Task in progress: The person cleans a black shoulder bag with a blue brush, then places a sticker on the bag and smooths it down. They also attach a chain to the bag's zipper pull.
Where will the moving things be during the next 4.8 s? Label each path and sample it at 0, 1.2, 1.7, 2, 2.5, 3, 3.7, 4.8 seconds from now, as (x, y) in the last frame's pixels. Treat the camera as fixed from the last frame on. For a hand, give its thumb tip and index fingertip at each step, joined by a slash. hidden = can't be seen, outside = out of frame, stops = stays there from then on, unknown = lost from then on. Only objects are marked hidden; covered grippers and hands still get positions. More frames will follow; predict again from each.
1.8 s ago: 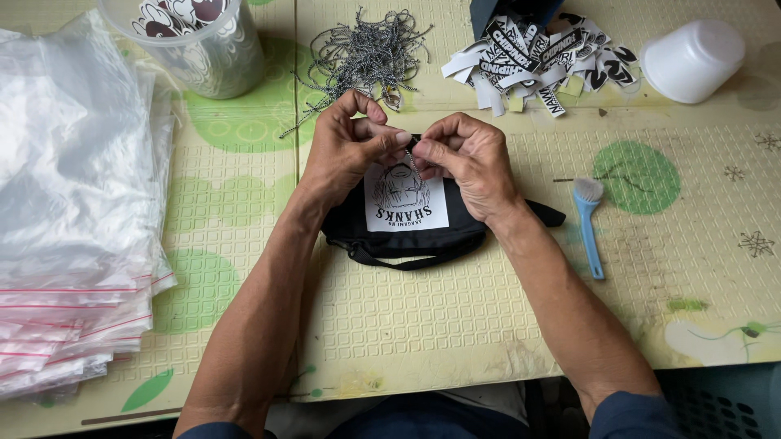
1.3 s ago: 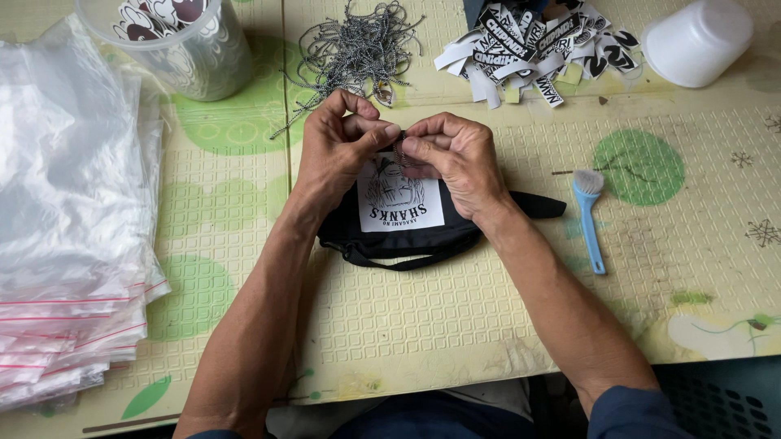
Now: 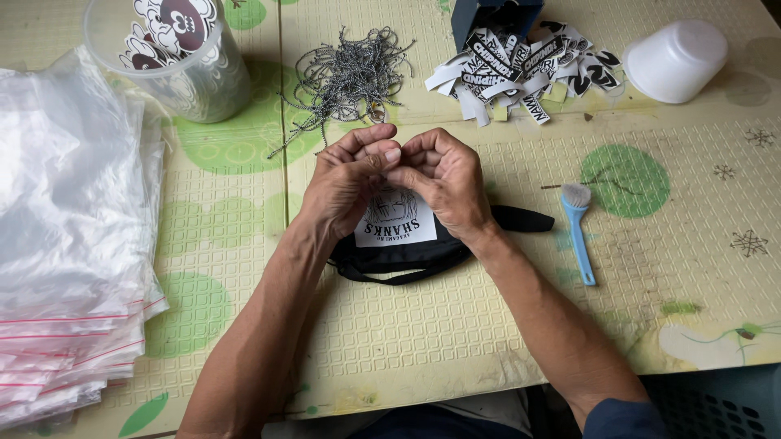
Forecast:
short gray chain-like cord: (388, 174) (395, 170) (391, 169) (390, 168) (393, 168) (393, 173) (393, 175) (405, 153)
left hand: (397, 153)/(391, 132) (389, 163)/(383, 134) (385, 158)/(389, 140) (378, 155)/(381, 138) (382, 157)/(380, 134) (387, 162)/(384, 139) (387, 169)/(389, 145) (406, 157)/(392, 141)
right hand: (389, 168)/(403, 151) (394, 172)/(395, 177) (391, 177)/(393, 182) (393, 175)/(393, 180) (395, 174)/(395, 180) (395, 178)/(395, 183) (393, 184)/(396, 189) (408, 157)/(405, 156)

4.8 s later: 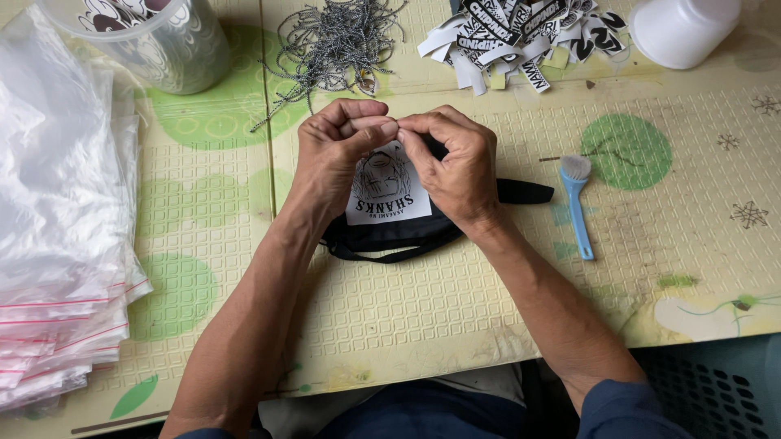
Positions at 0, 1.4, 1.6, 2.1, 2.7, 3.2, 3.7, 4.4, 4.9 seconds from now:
short gray chain-like cord: (397, 122) (464, 228) (462, 229) (465, 225) (470, 215) (460, 214) (455, 219) (455, 219) (451, 211)
left hand: (398, 127)/(383, 110) (443, 228)/(448, 219) (444, 229)/(447, 219) (452, 227)/(454, 223) (454, 220)/(457, 215) (450, 212)/(451, 209) (445, 211)/(448, 213) stops
right hand: (400, 126)/(397, 125) (476, 221)/(475, 227) (474, 222)/(472, 229) (471, 222)/(470, 230) (478, 219)/(471, 212) (473, 209)/(469, 206) (462, 226)/(463, 209) (467, 223)/(461, 217) (461, 213)/(461, 208)

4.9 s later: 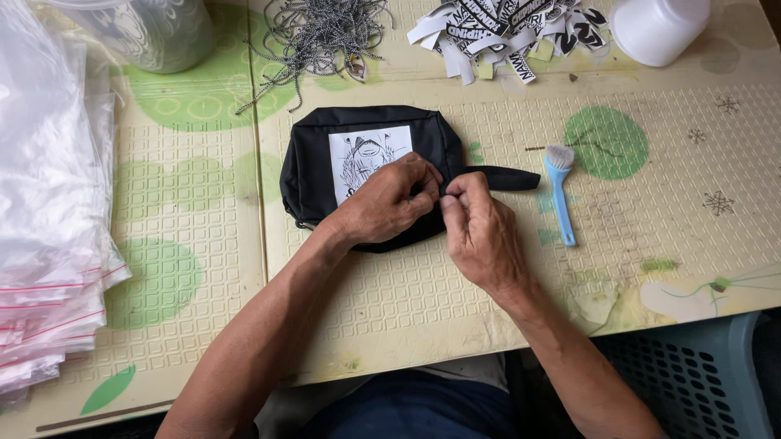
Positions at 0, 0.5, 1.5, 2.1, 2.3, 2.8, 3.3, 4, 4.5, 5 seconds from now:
short gray chain-like cord: (442, 196) (439, 192) (459, 195) (451, 188) (450, 188) (455, 193) (456, 191) (453, 189) (458, 190) (471, 186)
maroon and white skull sticker tag: hidden hidden hidden hidden hidden hidden outside outside (332, 67) (436, 157)
left hand: (431, 198)/(436, 201) (430, 195)/(436, 200) (435, 184)/(430, 170) (429, 185)/(426, 171) (427, 181)/(424, 169) outside outside outside (323, 67)/(312, 70) (434, 171)/(425, 150)
right hand: (451, 198)/(451, 193) (445, 198)/(442, 199) (444, 188)/(443, 194) (439, 189)/(441, 191) (438, 187)/(439, 190) (439, 189)/(440, 194) (439, 186)/(439, 194) (436, 185)/(439, 194) (441, 183)/(443, 194) (453, 182)/(454, 184)

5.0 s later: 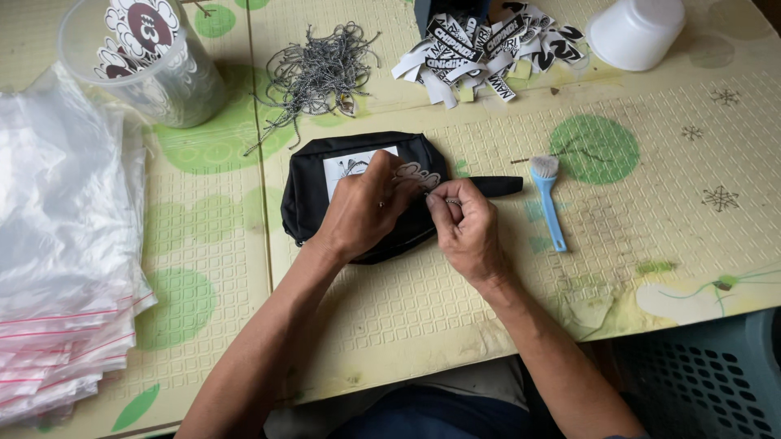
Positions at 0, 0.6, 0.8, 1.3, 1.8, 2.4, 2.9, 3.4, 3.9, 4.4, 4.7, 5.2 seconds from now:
short gray chain-like cord: (449, 201) (451, 199) (451, 198) (451, 201) (449, 204) (447, 206) (442, 209) (446, 213) (434, 214) (443, 233) (438, 239) (435, 232)
maroon and white skull sticker tag: (410, 178) (411, 192) (409, 195) (410, 204) (412, 213) (420, 214) (416, 207) (407, 209) (409, 200) (413, 193) (414, 193) (413, 201)
left hand: (410, 190)/(399, 173) (416, 197)/(419, 191) (415, 198)/(417, 193) (420, 204)/(417, 199) (418, 197)/(421, 179) (421, 196)/(418, 197) (418, 197)/(415, 205) (428, 212)/(392, 176) (413, 202)/(419, 177) (424, 219)/(433, 205) (429, 213)/(432, 209) (426, 207)/(427, 204)
right hand: (433, 199)/(433, 201) (434, 197)/(435, 198) (434, 195)/(434, 195) (433, 196)/(433, 196) (431, 200)/(432, 201) (421, 205)/(420, 202) (427, 208)/(426, 208) (435, 207)/(431, 209) (436, 209)/(435, 212) (440, 218)/(441, 220) (438, 218)/(438, 218) (439, 229)/(430, 222)

